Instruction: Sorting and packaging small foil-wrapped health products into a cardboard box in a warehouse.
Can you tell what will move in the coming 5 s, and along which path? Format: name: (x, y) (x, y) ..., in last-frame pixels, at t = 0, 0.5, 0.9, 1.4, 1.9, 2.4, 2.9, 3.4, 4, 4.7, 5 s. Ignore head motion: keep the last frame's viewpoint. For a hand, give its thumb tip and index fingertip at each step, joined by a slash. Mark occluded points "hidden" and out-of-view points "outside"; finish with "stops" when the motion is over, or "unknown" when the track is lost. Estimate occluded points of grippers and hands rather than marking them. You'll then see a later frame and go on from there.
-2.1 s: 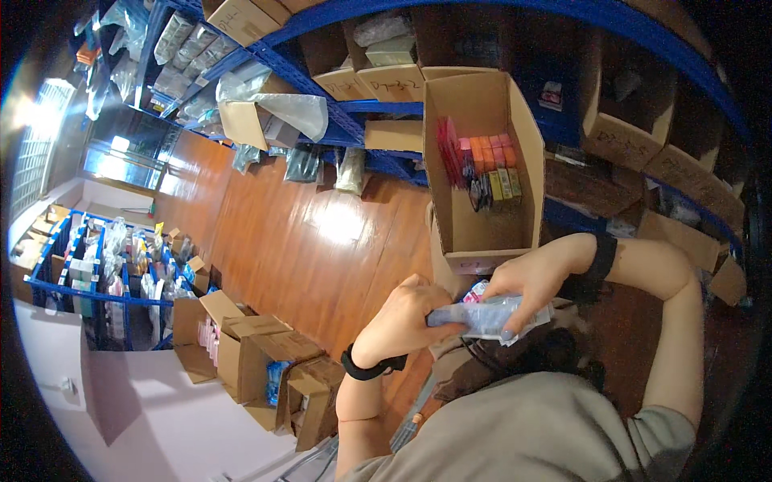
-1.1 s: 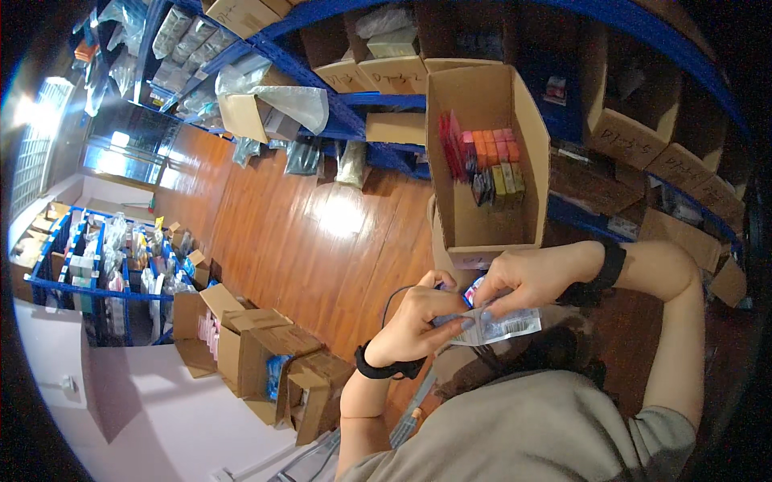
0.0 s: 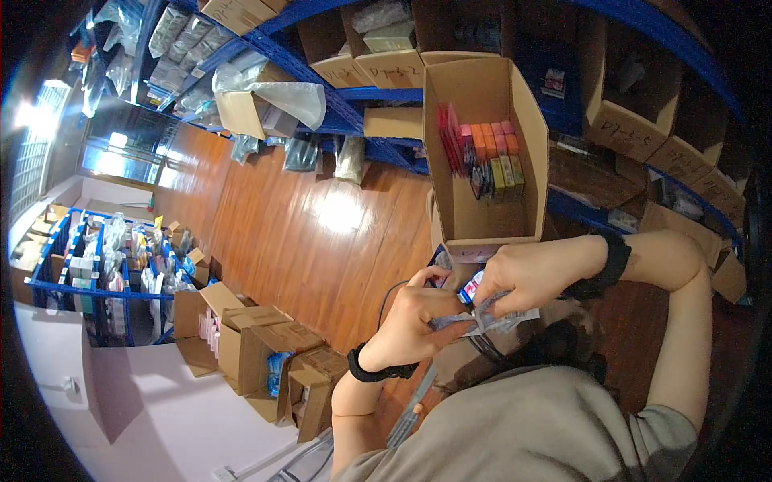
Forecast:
stack of silver foil sachets: (501, 319) (508, 275) (499, 292) (496, 301) (507, 311) (504, 317) (507, 314) (506, 318) (490, 291) (472, 268) (481, 262)
left hand: (463, 321)/(460, 319) (472, 315)/(459, 284) (496, 313)/(469, 225) (470, 321)/(462, 301) (480, 323)/(472, 301) (470, 314)/(471, 309) (470, 319)/(468, 308) (453, 315)/(453, 311) (494, 318)/(469, 293) (494, 318)/(473, 313) (496, 328)/(478, 322)
right hand: (496, 316)/(486, 313) (489, 262)/(485, 267) (470, 290)/(464, 289) (489, 297)/(493, 295) (493, 310)/(493, 303) (494, 311)/(487, 308) (492, 309)/(490, 305) (503, 311)/(498, 306) (470, 273)/(467, 281) (471, 257)/(452, 243) (481, 244)/(467, 226)

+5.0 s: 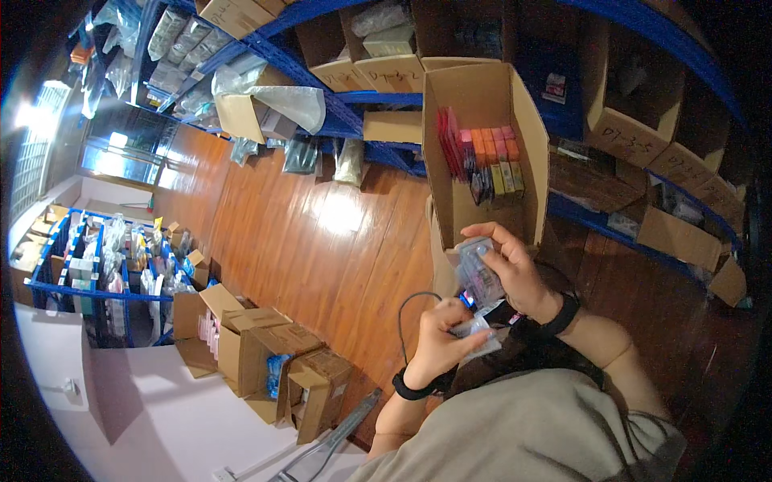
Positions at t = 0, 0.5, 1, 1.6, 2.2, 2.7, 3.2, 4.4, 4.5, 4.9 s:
stack of silver foil sachets: (478, 270) (470, 277) (468, 276) (489, 286) (461, 204) (458, 203) (455, 201) (455, 197) (455, 195) (463, 186)
silver foil sachet strip with barcode: (478, 337) (485, 339) (490, 328) (485, 323) (491, 299) stops
left hand: (492, 335)/(475, 329) (496, 330)/(487, 319) (482, 300)/(464, 267) (489, 303)/(475, 262) (494, 275)/(484, 245) (492, 276)/(483, 247) (493, 278)/(484, 246) (491, 280)/(483, 248) stops
right hand: (478, 253)/(464, 234) (469, 265)/(460, 242) (472, 273)/(468, 238) (510, 277)/(500, 249) (467, 182)/(474, 169) (460, 167)/(467, 159) (482, 192)/(486, 185) (468, 187)/(470, 179) (478, 211)/(481, 204) (470, 222)/(465, 213)

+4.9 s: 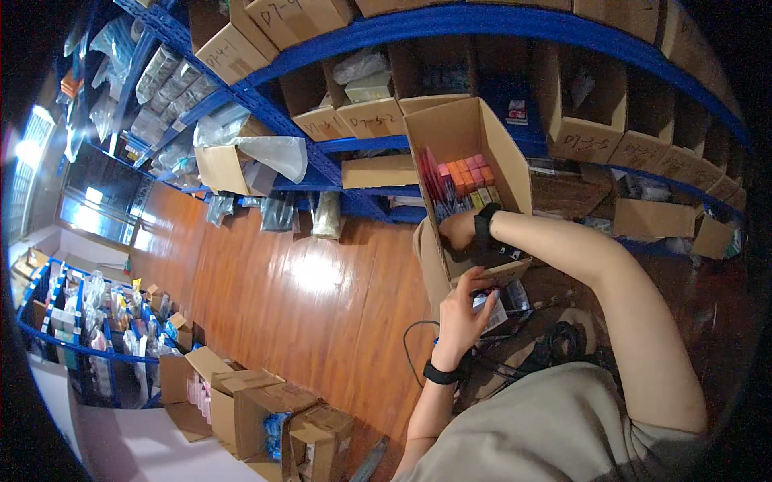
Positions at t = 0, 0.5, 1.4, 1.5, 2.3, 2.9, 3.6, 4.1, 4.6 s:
silver foil sachet strip with barcode: (492, 311) (492, 313) (478, 325) (481, 322) (491, 330) (492, 321) (486, 312) (494, 307) (493, 309)
left hand: (492, 294)/(479, 268) (480, 290)/(471, 261) (467, 337)/(467, 326) (469, 332)/(467, 324) (481, 333)/(477, 335) (479, 336)/(478, 331) (464, 307)/(475, 295) (493, 315)/(492, 308) (483, 316)/(478, 297)
right hand: (458, 249)/(452, 242) (476, 265)/(473, 255) (502, 307)/(496, 300) (504, 313)/(494, 306) (505, 325)/(491, 325) (503, 325)/(498, 316) (497, 320)/(465, 278) (503, 306)/(460, 256) (512, 301)/(503, 278)

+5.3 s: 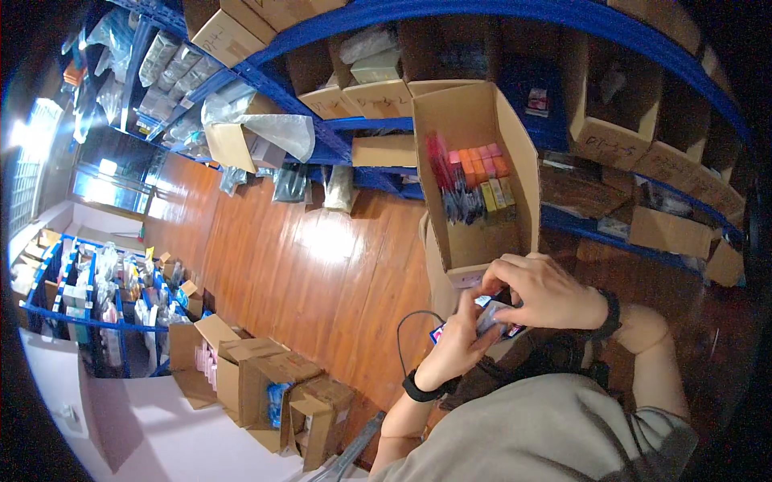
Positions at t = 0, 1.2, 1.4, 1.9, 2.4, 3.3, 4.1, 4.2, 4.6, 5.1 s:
silver foil sachet strip with barcode: (491, 318) (444, 191) (445, 191) hidden hidden hidden hidden hidden hidden hidden
left hand: (497, 323)/(484, 292) (499, 291)/(487, 260) (498, 292)/(487, 261) (499, 294)/(487, 264) (500, 294)/(490, 266) (497, 294)/(487, 268) (495, 294)/(485, 267) (496, 294)/(486, 267) (495, 294)/(486, 265) (491, 283)/(480, 251)
right hand: (498, 313)/(497, 285) (454, 182)/(454, 174) (451, 175)/(450, 166) (444, 184)/(445, 181) (449, 188)/(453, 182) (457, 239)/(457, 233) (460, 207)/(453, 192) (463, 211)/(450, 192) (463, 218)/(448, 193) (648, 452)/(645, 424)

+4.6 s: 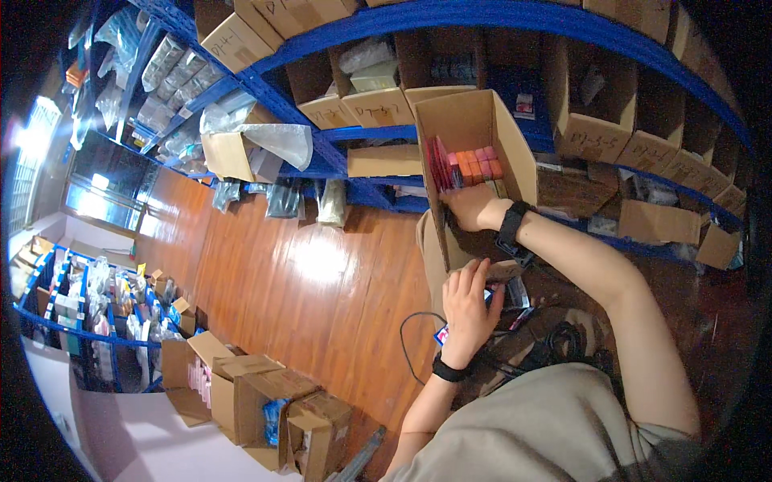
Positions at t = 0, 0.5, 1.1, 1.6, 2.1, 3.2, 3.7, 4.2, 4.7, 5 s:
blue and pink sachet strip: (460, 323) (467, 315) (476, 305) (488, 301) (460, 325) (436, 318) (456, 334) (475, 339) stops
left hand: (496, 287)/(485, 258) (491, 276)/(479, 244) (464, 315)/(455, 298) (481, 319)/(469, 298) (437, 355)/(430, 324) (379, 341)/(339, 307) (441, 327)/(436, 330) (477, 329)/(475, 322) (476, 333)/(473, 326) (483, 338)/(478, 327)
right hand: (459, 220)/(443, 197) (686, 360)/(675, 324) (710, 379)/(707, 369) unknown

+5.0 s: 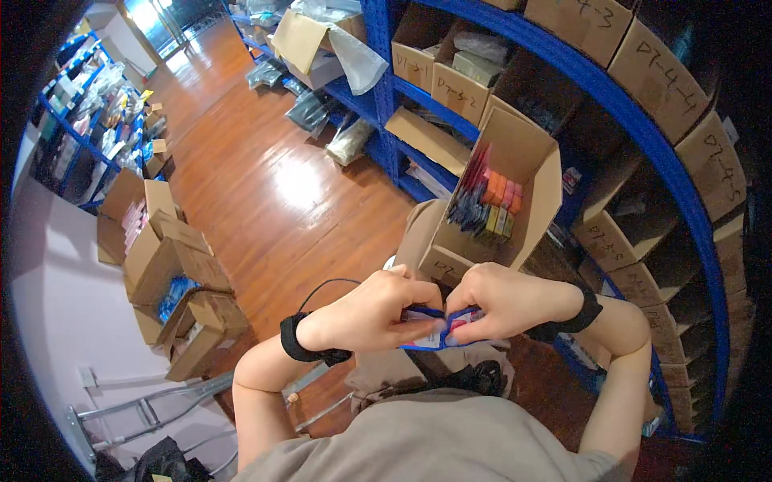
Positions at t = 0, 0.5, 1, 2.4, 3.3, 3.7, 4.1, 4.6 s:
blue and pink sachet strip: (426, 330) (425, 332) (422, 336) (427, 303) (440, 297) (429, 320) (428, 337) (420, 309)
single blue and pink sachet: hidden hidden hidden (466, 286) (500, 287) (467, 286) (460, 307) (481, 259)
left hand: (434, 329)/(435, 317) (431, 336)/(434, 326) (433, 339)/(428, 336) (427, 284)/(430, 288) (406, 291)/(420, 263) (428, 319)/(437, 301) (431, 325)/(446, 312) (414, 314)/(428, 289)
right hand: (457, 337)/(458, 324) (454, 337)/(461, 323) (452, 342)/(456, 331) (454, 295)/(443, 273) (498, 292)/(483, 259) (445, 311)/(438, 263) (436, 314)/(422, 292) (459, 269)/(451, 249)

